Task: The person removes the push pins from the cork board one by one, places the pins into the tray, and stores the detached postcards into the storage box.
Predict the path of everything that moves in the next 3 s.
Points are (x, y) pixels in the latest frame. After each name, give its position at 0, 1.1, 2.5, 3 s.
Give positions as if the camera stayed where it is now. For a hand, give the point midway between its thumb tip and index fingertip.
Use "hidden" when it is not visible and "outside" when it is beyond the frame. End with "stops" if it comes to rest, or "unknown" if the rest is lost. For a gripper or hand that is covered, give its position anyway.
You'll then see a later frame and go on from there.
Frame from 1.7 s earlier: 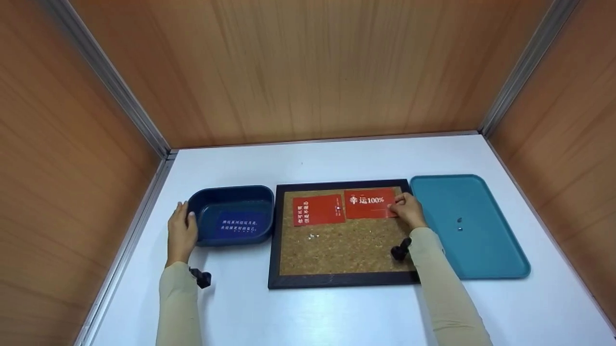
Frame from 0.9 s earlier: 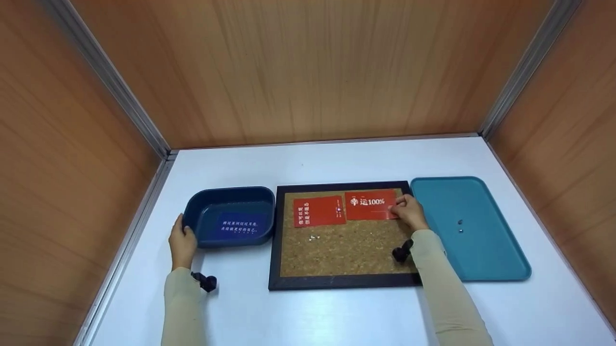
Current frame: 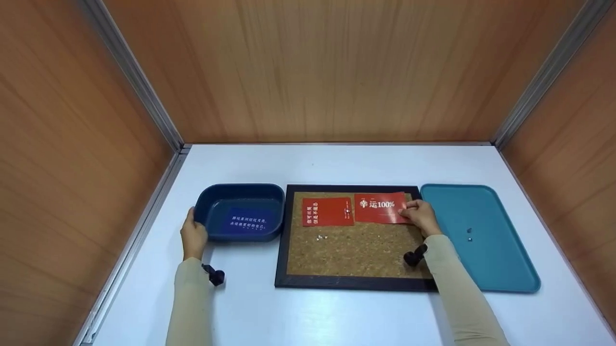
red postcard with 幸运100% text: (380, 208) (379, 204) (354, 193) hidden
right hand: (399, 210) (398, 206) (374, 193) unknown

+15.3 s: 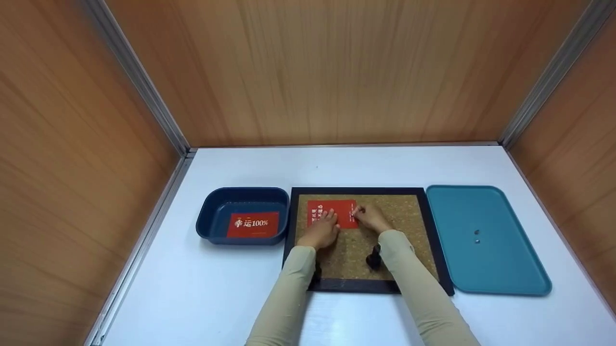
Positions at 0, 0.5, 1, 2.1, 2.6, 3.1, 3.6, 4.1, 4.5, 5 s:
small silver push pin: (353, 213) (353, 214) (354, 212) (374, 209) (393, 207) (420, 206) (447, 211) (468, 218) (473, 225) (476, 229)
right hand: (350, 215) (350, 215) (350, 214) (372, 210) (391, 208) (417, 207) (445, 212) (464, 221) (470, 228) (473, 232)

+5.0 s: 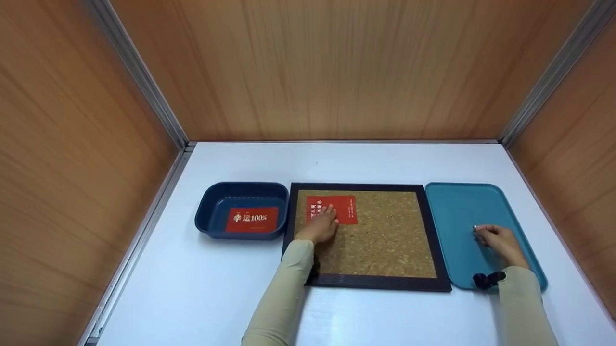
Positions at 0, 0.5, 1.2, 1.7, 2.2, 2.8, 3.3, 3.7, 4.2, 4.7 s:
right hand: (471, 230) (474, 234) (474, 235) (474, 235) (474, 234) (473, 226) (462, 214) (449, 205) (427, 197) (399, 190)

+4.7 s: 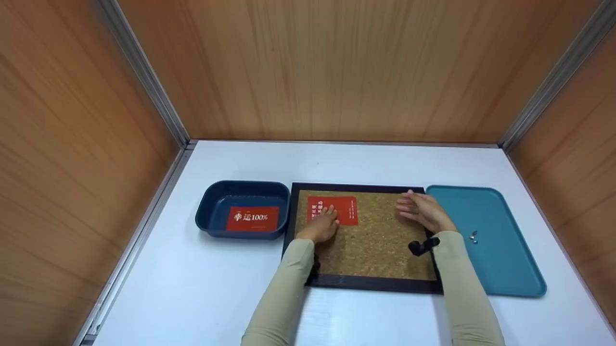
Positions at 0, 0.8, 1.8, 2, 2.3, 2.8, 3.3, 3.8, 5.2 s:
right hand: (400, 192) (374, 196) (362, 199) (361, 200) (360, 201) (359, 202) (359, 201) (358, 200) (350, 212)

